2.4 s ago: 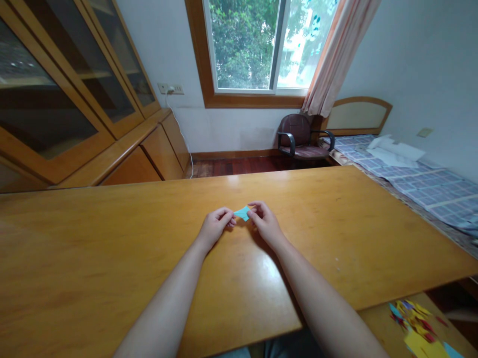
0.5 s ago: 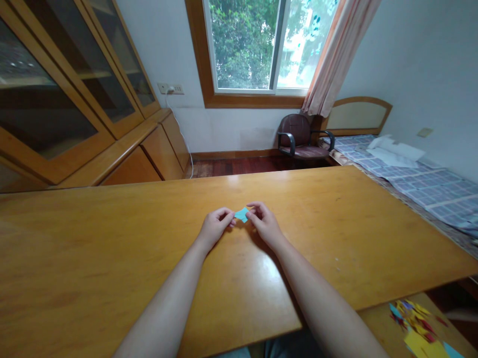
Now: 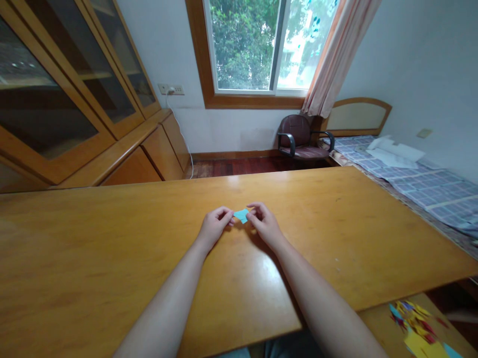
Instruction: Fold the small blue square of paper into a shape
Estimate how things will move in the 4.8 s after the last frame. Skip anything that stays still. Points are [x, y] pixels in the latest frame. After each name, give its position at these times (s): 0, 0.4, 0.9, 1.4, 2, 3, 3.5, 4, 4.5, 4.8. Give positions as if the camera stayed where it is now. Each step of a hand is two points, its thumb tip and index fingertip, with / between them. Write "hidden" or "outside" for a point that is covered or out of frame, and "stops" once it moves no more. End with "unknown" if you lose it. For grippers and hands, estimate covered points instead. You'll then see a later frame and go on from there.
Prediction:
right hand: [248, 215]/[248, 208] [248, 216]/[247, 209] [243, 223]/[241, 210] [242, 226]/[242, 218] [244, 221]/[244, 212] [244, 219]/[246, 219] [249, 216]/[248, 217] [245, 221]/[243, 222] [244, 224]/[243, 225] [248, 218]/[246, 217]

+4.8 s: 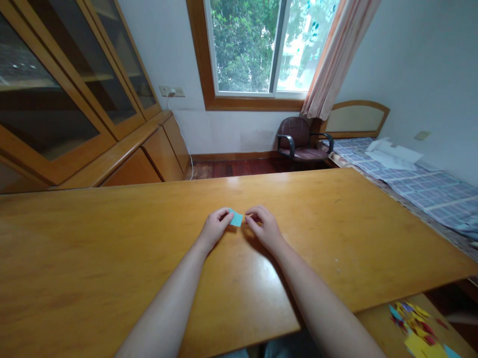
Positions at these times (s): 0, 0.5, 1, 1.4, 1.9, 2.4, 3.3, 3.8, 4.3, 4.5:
left hand: [234, 215]/[233, 222] [238, 218]/[239, 220] [239, 217]/[238, 221] [238, 217]/[238, 221] [234, 213]/[237, 219] [240, 220]/[240, 222] [237, 218]/[236, 204] [239, 220]/[239, 207] [240, 224]/[242, 210] [240, 225]/[242, 211]

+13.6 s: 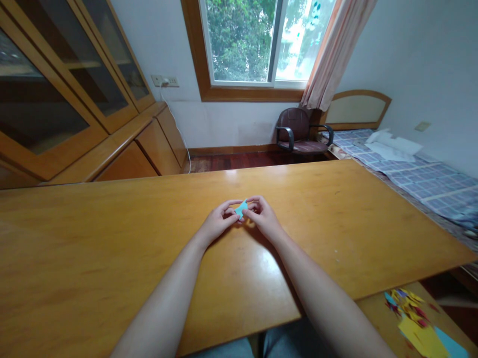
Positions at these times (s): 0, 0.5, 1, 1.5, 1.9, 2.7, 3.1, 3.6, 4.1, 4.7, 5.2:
left hand: [241, 217]/[242, 203] [241, 218]/[242, 204] [242, 218]/[241, 203] [242, 219]/[242, 203] [242, 218]/[240, 202] [241, 219]/[241, 202] [242, 216]/[241, 201] [241, 219]/[242, 207] [243, 214]/[240, 217] [243, 216]/[241, 218] [242, 214]/[236, 218]

